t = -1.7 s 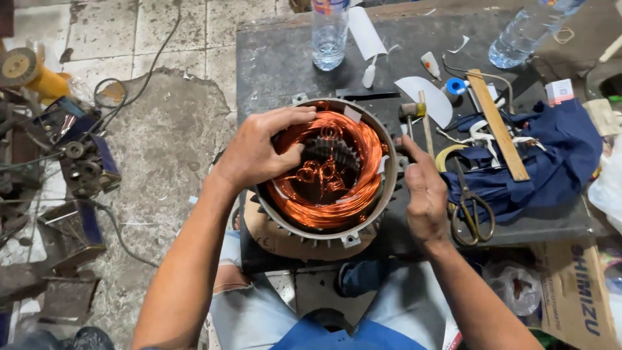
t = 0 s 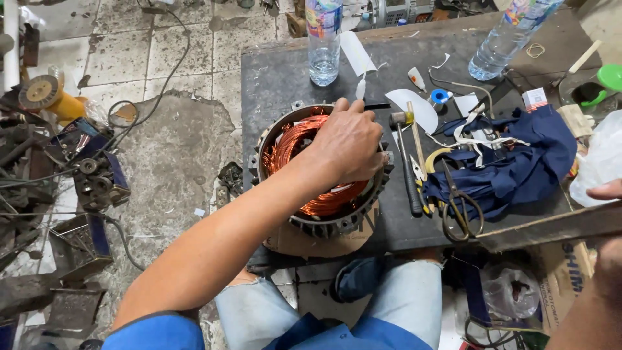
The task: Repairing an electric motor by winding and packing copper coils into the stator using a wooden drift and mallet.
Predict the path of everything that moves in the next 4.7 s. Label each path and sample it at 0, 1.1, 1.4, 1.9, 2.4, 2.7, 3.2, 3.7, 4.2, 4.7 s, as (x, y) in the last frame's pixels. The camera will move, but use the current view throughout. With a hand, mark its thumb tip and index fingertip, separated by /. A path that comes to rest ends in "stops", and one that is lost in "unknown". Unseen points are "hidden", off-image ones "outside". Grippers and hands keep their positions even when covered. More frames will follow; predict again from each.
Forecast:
wide flat wooden drift: (569, 224) (440, 209) (440, 198) (495, 155) (425, 97) (425, 118) (432, 167) (377, 187) (358, 230) (502, 185)
left hand: (389, 156)/(360, 150) (377, 142)/(377, 142) (377, 147)/(380, 140) (343, 143)/(361, 129) (343, 148)/(361, 123) (343, 145)/(357, 127) (350, 142)/(370, 136) (360, 139)/(369, 144) (361, 142)/(371, 150) (334, 122)/(350, 119)
right hand: outside/(595, 193) (465, 181)/(456, 172) (443, 176)/(426, 180) outside/(551, 158) (467, 72)/(444, 94) (467, 96)/(429, 114) (461, 149)/(437, 152) (462, 174)/(435, 175) (392, 217)/(392, 213) (576, 150)/(551, 162)

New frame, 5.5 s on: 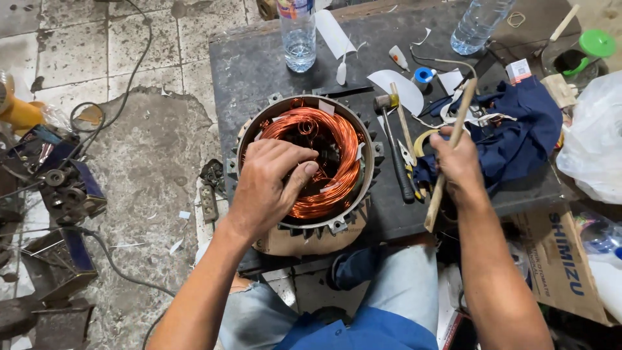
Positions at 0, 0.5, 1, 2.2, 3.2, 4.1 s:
wide flat wooden drift: (450, 156) (373, 192) stops
thin bamboo stick: (404, 126) (398, 115) (394, 119) hidden (221, 308) (325, 270)
left hand: (317, 166)/(321, 158) (322, 180)/(318, 165) (324, 180)/(314, 176) (354, 126)/(355, 136) (348, 126)/(355, 134) (344, 130)/(363, 135)
right hand: (434, 136)/(440, 132) (403, 128)/(412, 114) (410, 133)/(412, 131) (425, 199)/(446, 202) (336, 219)/(332, 209) (333, 238)/(325, 236)

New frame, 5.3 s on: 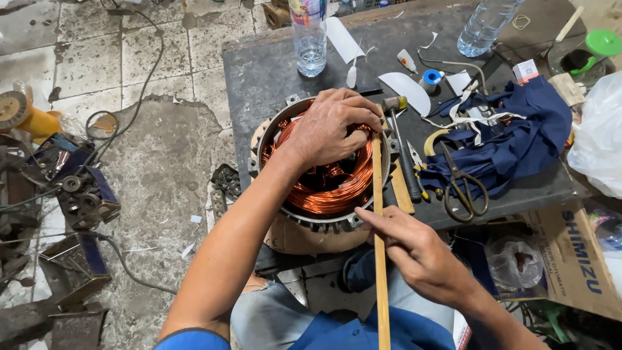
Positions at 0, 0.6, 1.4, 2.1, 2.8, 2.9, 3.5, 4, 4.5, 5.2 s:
wide flat wooden drift: (398, 183) (398, 183) (398, 183) (398, 183) (398, 183) (398, 183) (385, 164) (397, 164) (495, 120) (483, 65)
thin bamboo stick: (380, 243) (386, 247) (399, 209) (415, 181) (433, 147) (425, 146) (402, 171) stops
left hand: (364, 133)/(380, 134) (361, 134)/(380, 137) (367, 130)/(381, 75) (360, 132)/(364, 131) (352, 132)/(345, 144) (352, 126)/(346, 138) (371, 140)/(360, 145) (357, 163)/(345, 163) (346, 168)/(330, 170) (347, 173)/(329, 174)
right hand: (390, 241)/(354, 208) (377, 210)/(380, 199) (386, 196)/(390, 161) unknown

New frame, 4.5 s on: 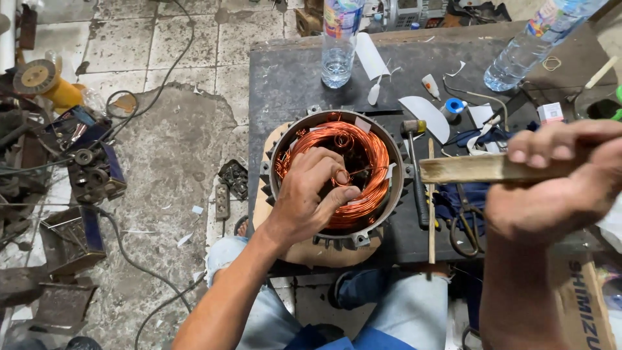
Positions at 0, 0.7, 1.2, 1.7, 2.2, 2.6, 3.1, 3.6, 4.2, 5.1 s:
wide flat wooden drift: (520, 167) (517, 111) (566, 115) (510, 83) (356, 122) (410, 90) (303, 139) (374, 65) (275, 183) (471, 115)
left hand: (357, 188)/(340, 187) (357, 194)/(339, 191) (362, 199)/(344, 191) (335, 190)/(325, 167) (305, 178)/(295, 152) (319, 156)/(309, 129) (333, 147)/(326, 124) (335, 154)/(324, 124) (322, 146)/(324, 131) (310, 150)/(326, 120)
right hand: (609, 141)/(576, 146) (483, 98)/(462, 112) (461, 101)/(432, 106) (399, 83)/(400, 102) (345, 114)/(356, 155) (374, 67)/(389, 104) (353, 102)/(364, 134) (385, 45)/(399, 79) (325, 114)/(352, 153) (538, 35)/(505, 82)

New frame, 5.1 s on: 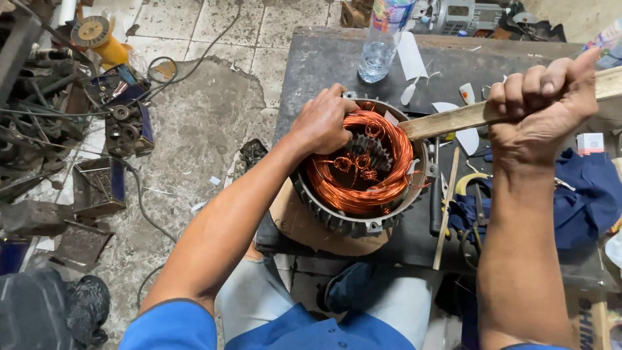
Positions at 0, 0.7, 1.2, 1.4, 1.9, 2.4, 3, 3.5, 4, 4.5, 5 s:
wide flat wooden drift: (510, 109) (444, 91) (462, 85) (438, 66) (399, 48) (413, 48) (484, 101) (505, 111) (479, 89) (466, 85) (511, 155)
left hand: (338, 136)/(358, 109) (338, 133)/(357, 109) (344, 135)/(356, 114) (349, 137)/(353, 126) (350, 135)/(360, 111) (350, 136)/(361, 111) (348, 134)/(360, 112) (344, 135)/(361, 114) (347, 133)/(359, 110) stops
right hand: (592, 49)/(548, 94) (407, 80)/(415, 114) (409, 94)/(423, 113) (391, 72)/(409, 108) (373, 55)/(401, 78) (388, 47)/(408, 76) (489, 74)/(479, 102) (526, 74)/(506, 102) (457, 79)/(454, 108) (424, 68)/(429, 104) (570, 131)/(565, 161)

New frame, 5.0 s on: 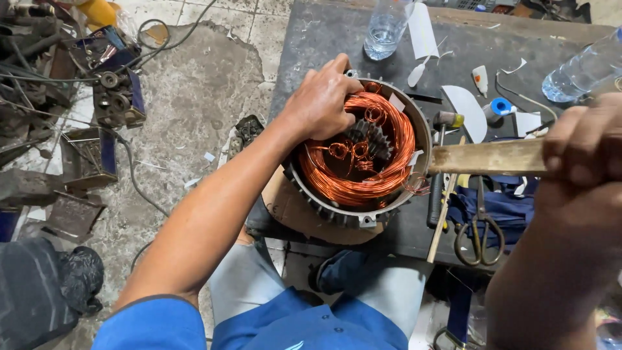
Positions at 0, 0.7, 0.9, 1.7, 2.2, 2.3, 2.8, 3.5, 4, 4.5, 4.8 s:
wide flat wooden drift: (530, 157) (520, 131) (529, 178) (464, 87) (509, 217) (518, 235) (478, 136) (480, 154) (497, 181) (529, 262) (498, 241)
motor stator with copper coils: (360, 151) (360, 150) (360, 151) (359, 149) (359, 151) (358, 151) (359, 151) (360, 153) (358, 152) (349, 144) (352, 145)
left hand: (349, 118)/(360, 91) (349, 118)/(362, 91) (350, 118)/(362, 90) (349, 118)/(362, 90) (349, 117)/(362, 90) (350, 118)/(363, 92) (350, 118)/(364, 87) (345, 117)/(364, 88) (354, 118)/(360, 89) (396, 216)/(373, 214) (392, 212)/(384, 211)
right hand: (604, 135)/(593, 169) (484, 118)/(475, 143) (527, 164)/(521, 176) (443, 59)/(436, 96) (503, 225)/(506, 220) (507, 235)/(502, 233) (472, 112)/(456, 140) (491, 122)/(480, 143) (594, 164)/(573, 176) (605, 264)/(587, 269) (455, 234)/(441, 220)

